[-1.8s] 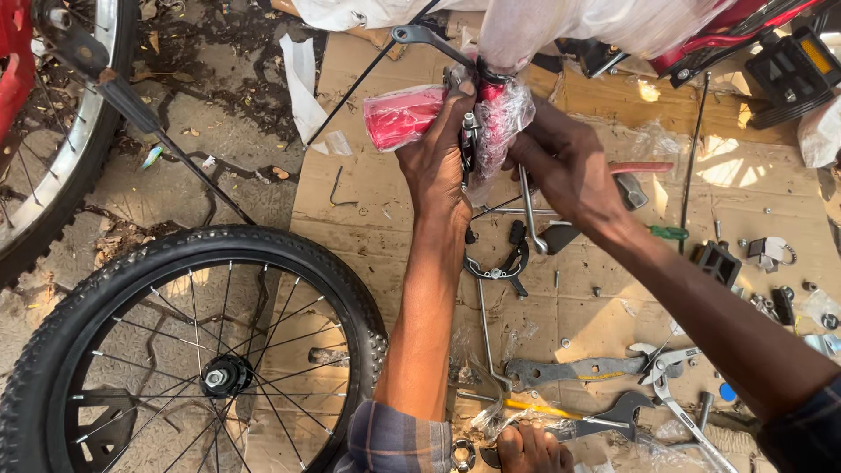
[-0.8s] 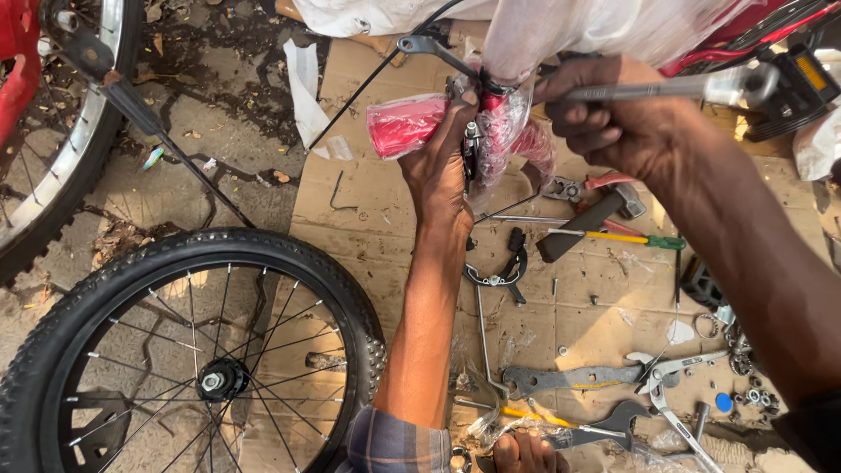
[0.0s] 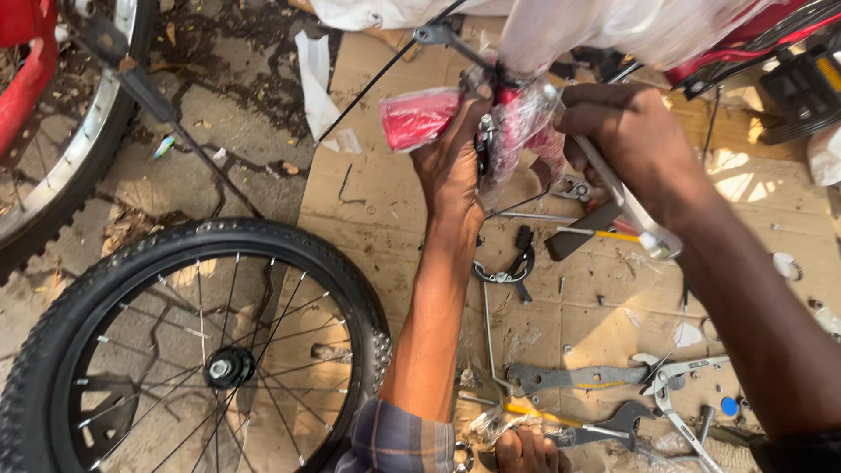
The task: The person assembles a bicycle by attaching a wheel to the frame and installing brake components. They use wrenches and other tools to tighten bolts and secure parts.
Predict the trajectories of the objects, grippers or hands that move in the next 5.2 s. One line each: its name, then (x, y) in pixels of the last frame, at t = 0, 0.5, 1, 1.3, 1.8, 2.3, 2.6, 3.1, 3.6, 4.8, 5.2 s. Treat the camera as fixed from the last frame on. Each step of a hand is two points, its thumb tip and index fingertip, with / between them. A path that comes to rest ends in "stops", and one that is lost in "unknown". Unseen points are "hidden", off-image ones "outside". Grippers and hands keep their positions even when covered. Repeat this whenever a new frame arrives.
silver ring spanner: (612, 181) (661, 115) (537, 211) (540, 207) (647, 133) (554, 209) (644, 142) (538, 209) (609, 198) (548, 209) (527, 211)
right hand: (556, 126)/(540, 129) (557, 102)/(567, 111) (523, 140)/(511, 130) (527, 143)/(514, 138) (563, 100)/(568, 125) (541, 143)/(532, 145) (567, 103)/(554, 106) (528, 140)/(512, 144) (570, 140)/(552, 131) (536, 134)/(521, 140) (529, 148)/(510, 133)

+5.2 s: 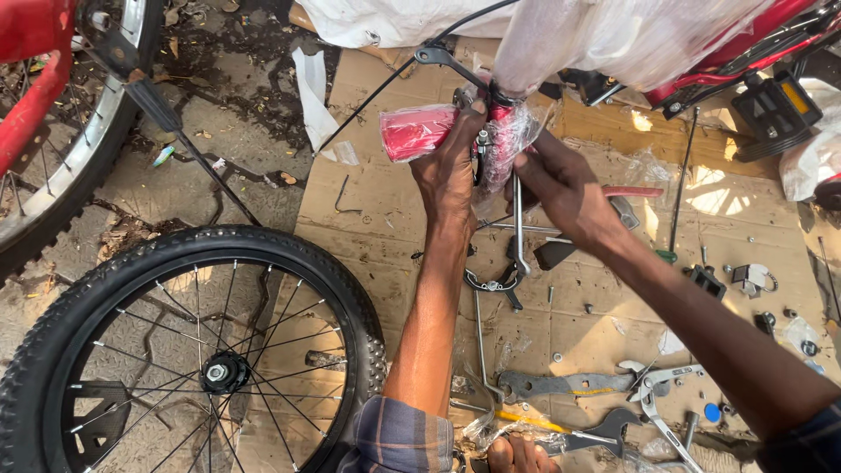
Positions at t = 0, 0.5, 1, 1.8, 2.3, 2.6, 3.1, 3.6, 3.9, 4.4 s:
silver ring spanner: (518, 217) (623, 191) (584, 182) (484, 228) (507, 215) (578, 134) (592, 188) (538, 222) (543, 227) (597, 213)
left hand: (480, 115)/(472, 111) (478, 122)/(468, 118) (472, 116)/(479, 113) (466, 115)/(486, 113) (465, 116)/(479, 116) (467, 116)/(481, 120) (472, 122)/(477, 130) (471, 135)/(475, 130) (463, 133)/(476, 123) (465, 130)/(466, 110)
right hand: (519, 156)/(501, 142) (548, 154)/(540, 136) (535, 192)/(531, 176) (494, 232)/(469, 191) (495, 225)/(479, 211) (527, 131)/(532, 126) (574, 113)/(570, 104) (514, 152)/(498, 143) (517, 151)/(503, 156) (531, 138)/(529, 157)

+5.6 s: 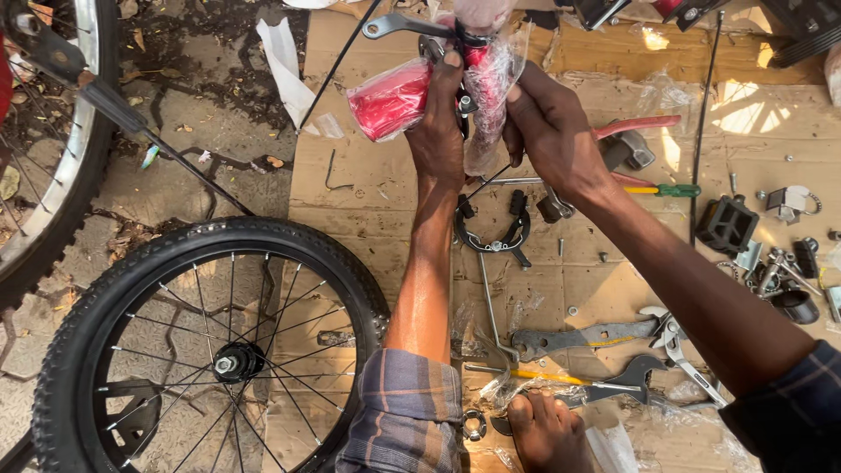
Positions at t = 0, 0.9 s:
silver ring spanner: (543, 177) (629, 105)
right hand: (505, 86)/(482, 69) (534, 68)/(525, 68)

